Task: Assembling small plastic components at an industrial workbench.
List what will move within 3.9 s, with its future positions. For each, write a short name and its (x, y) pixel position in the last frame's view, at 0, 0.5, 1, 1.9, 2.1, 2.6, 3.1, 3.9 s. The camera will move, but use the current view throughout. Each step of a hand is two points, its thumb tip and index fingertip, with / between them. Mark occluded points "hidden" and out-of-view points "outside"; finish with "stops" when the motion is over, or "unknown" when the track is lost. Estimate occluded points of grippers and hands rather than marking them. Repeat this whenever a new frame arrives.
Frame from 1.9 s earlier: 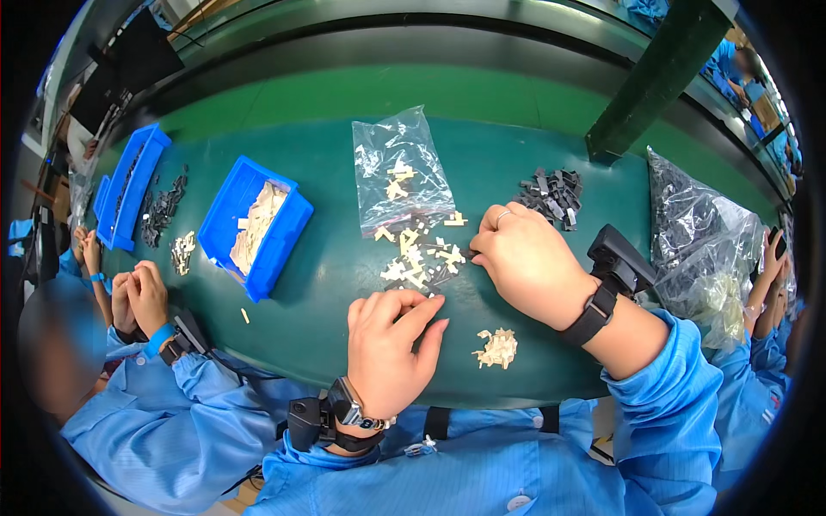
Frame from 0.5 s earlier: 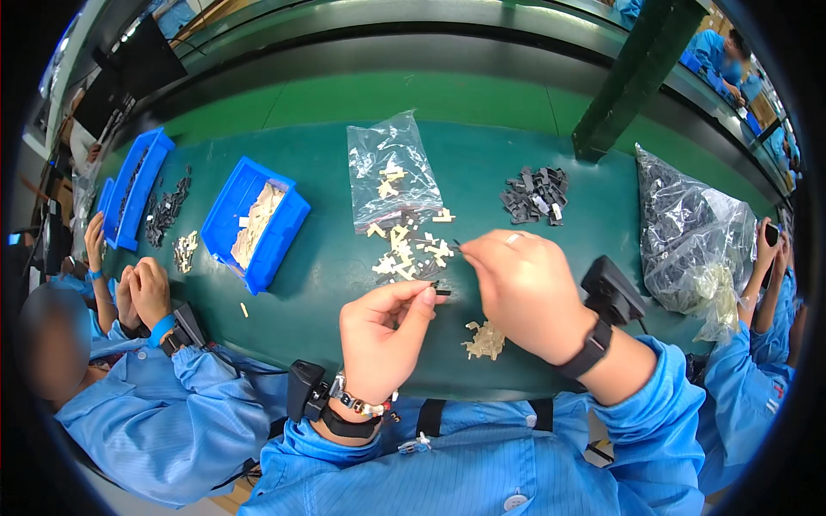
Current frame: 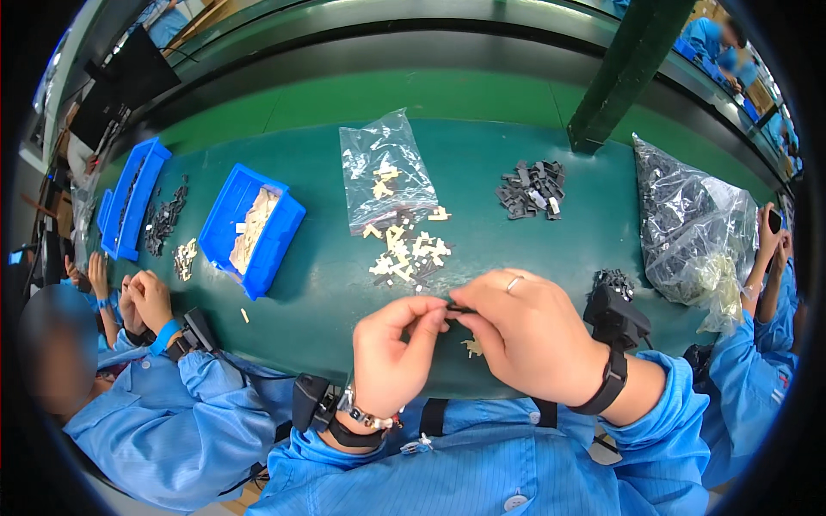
black adhesive flex strip with cream backing: (456, 310) (496, 348) (501, 359) (454, 338) (461, 341) (489, 350) (496, 359) (519, 343)
left hand: (437, 314)/(442, 305) (486, 365)/(496, 367) (499, 370)/(507, 365) (450, 343)/(447, 350) (456, 345)/(454, 351) (480, 356)/(481, 353) (484, 365)/(490, 360) (466, 353)/(471, 345)
right hand: (478, 323)/(460, 307) (521, 371)/(511, 357) (518, 370)/(517, 355) (507, 355)/(501, 339) (505, 355)/(500, 341) (503, 357)/(499, 350) (502, 365)/(502, 367) (525, 349)/(528, 348)

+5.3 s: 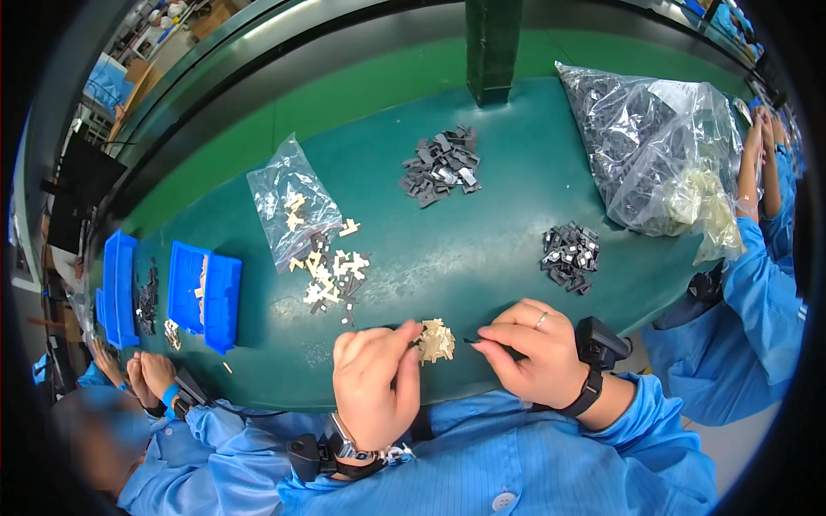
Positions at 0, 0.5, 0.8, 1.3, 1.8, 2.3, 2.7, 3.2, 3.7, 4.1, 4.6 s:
black adhesive flex strip with cream backing: (471, 341) (466, 368) (465, 371) (459, 342) (453, 310) (446, 276) (471, 352) (466, 349) (465, 350) (461, 383) (468, 394)
dark gray plastic cover: hidden hidden hidden hidden hidden (454, 368) (457, 361) (458, 359) (457, 362) (461, 388) (475, 398)
left hand: (406, 348)/(411, 324) (460, 373)/(461, 367) (459, 378)/(459, 369) (453, 384)/(435, 328) (448, 381)/(446, 349) (432, 361)/(446, 344) (429, 367)/(441, 353) (431, 369)/(443, 351) (431, 369)/(444, 352) (438, 381)/(448, 371) (447, 384)/(455, 381)
right hand: (479, 345)/(482, 336) (483, 377)/(477, 365) (479, 376)/(474, 367) (493, 221)/(485, 195) (476, 179)/(457, 138) (466, 368)/(448, 285) (475, 364)/(469, 354) (473, 361)/(471, 361) (469, 365)/(467, 358) (478, 383)/(494, 375) (474, 400)/(467, 382)

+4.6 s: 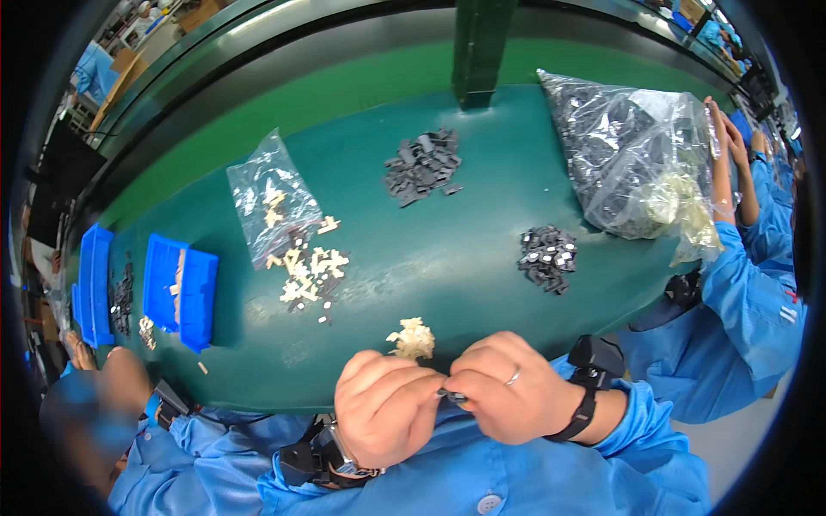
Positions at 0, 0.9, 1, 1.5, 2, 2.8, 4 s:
dark gray plastic cover: (456, 397) (566, 256) (570, 258) hidden hidden hidden hidden
black adhesive flex strip with cream backing: hidden hidden hidden (328, 317) (315, 314) (420, 341) (390, 343)
left hand: (427, 384)/(435, 380) (328, 336)/(324, 335) (312, 334)/(308, 331) (325, 329)/(317, 314) (311, 325)/(311, 320) (414, 357)/(415, 353) (377, 350)/(377, 347)
right hand: (455, 400)/(447, 381) (565, 271)/(570, 247) (568, 272)/(573, 248) (522, 323)/(514, 312) (456, 359)/(442, 353) (431, 352)/(427, 343) (451, 346)/(442, 335)

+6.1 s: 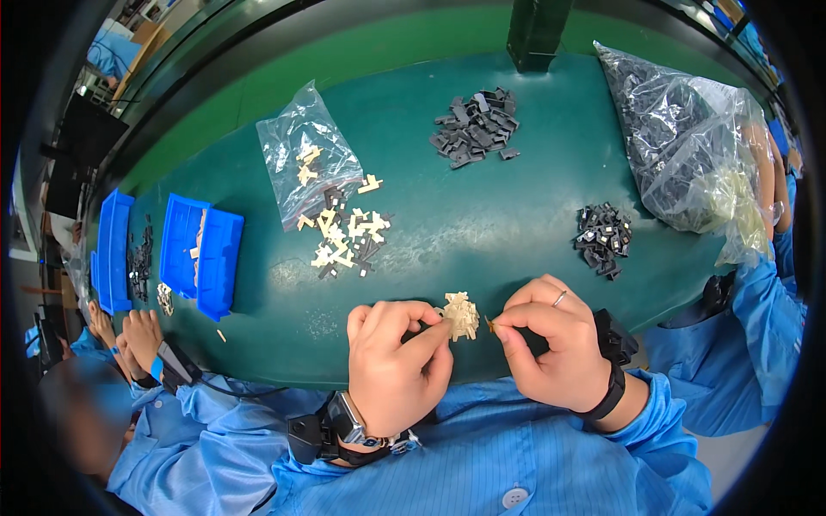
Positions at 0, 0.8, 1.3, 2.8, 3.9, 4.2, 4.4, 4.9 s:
black adhesive flex strip with cream backing: (490, 325) (462, 346) (472, 339) (506, 335) hidden hidden hidden hidden
dark gray plastic cover: hidden hidden hidden (478, 342) (473, 344) (437, 361) (438, 357) (441, 367)
left hand: (435, 342)/(447, 327) (451, 350)/(458, 350) (453, 350)/(461, 335) (444, 342)/(448, 350) (447, 351)/(453, 351) (426, 358)/(435, 357) (425, 360)/(433, 360) (427, 371)/(433, 364)
right hand: (504, 330)/(504, 325) (488, 358)/(484, 352) (489, 344)/(493, 339) (507, 354)/(507, 332) (481, 353)/(487, 345) (447, 358)/(441, 343) (450, 372)/(451, 363) (444, 389)/(443, 362)

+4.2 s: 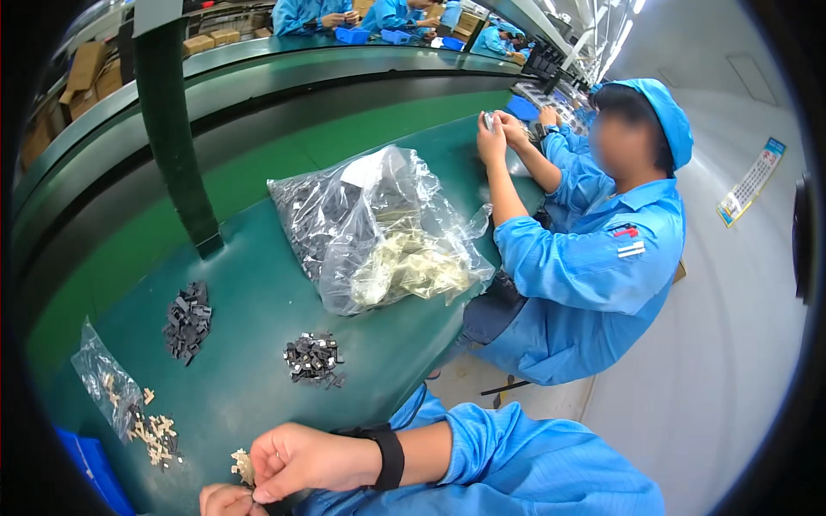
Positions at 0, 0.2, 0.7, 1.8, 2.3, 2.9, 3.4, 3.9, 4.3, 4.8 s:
dark gray plastic cover: (256, 498) (248, 495) (259, 501) (290, 463) (354, 343) hidden hidden hidden hidden hidden
left hand: (249, 498)/(247, 496) (248, 500)/(246, 498) (256, 507)/(254, 501) (193, 486)/(181, 474) (202, 490)/(195, 478) (215, 484)/(206, 474) (214, 479)/(211, 472) (207, 481)/(199, 471) (188, 470)/(178, 461) (184, 458)/(172, 446)
right hand: (260, 493)/(252, 485) (260, 502)/(258, 496) (267, 514)/(256, 497) (296, 474)/(281, 457) (359, 352)/(351, 334) (324, 332)/(309, 324) (303, 390)/(290, 343) (283, 370)/(281, 351) (308, 359)/(297, 327) (313, 356)/(299, 330)

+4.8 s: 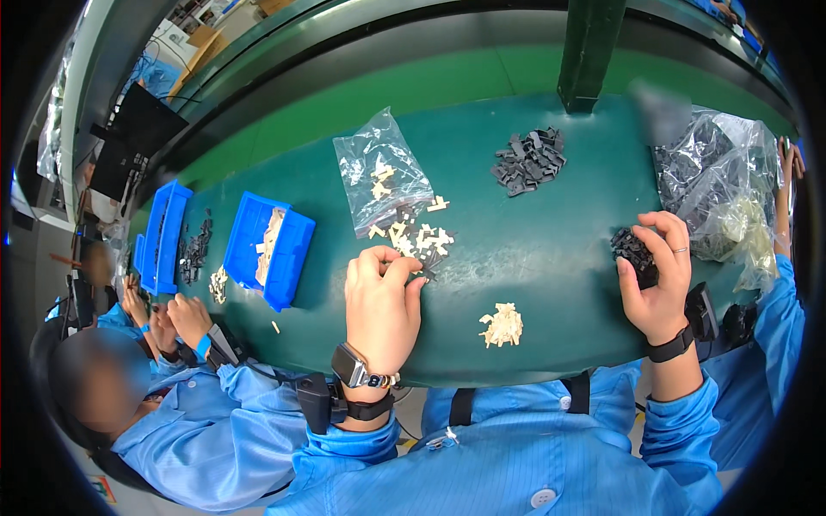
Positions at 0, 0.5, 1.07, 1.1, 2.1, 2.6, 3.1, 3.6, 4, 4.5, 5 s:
cream T-shaped adhesive piece: hidden hidden (470, 318) (481, 323) (531, 265) stops
black adhesive flex strip with cream backing: hidden hidden hidden hidden (510, 318) (510, 319) (506, 335) (480, 320) (492, 329) (511, 342) (514, 343)
left hand: (413, 283)/(413, 266) (423, 284)/(423, 276) (460, 330)/(464, 324) (466, 334)/(471, 328) (496, 327)/(507, 322) (497, 330)/(503, 325) (490, 341)/(498, 333) (464, 328)/(467, 321) (476, 333)/(477, 327) (493, 346)/(495, 334) (502, 349)/(506, 339)
right hand: (626, 261)/(638, 230) (631, 256)/(639, 231) (608, 308)/(613, 283) (591, 319)/(593, 295) (535, 319)/(523, 303) (525, 335)/(520, 322) (520, 346)/(517, 331) (529, 336)/(527, 324) (532, 345)/(522, 329) (530, 347)/(528, 339) (525, 351)/(524, 346)

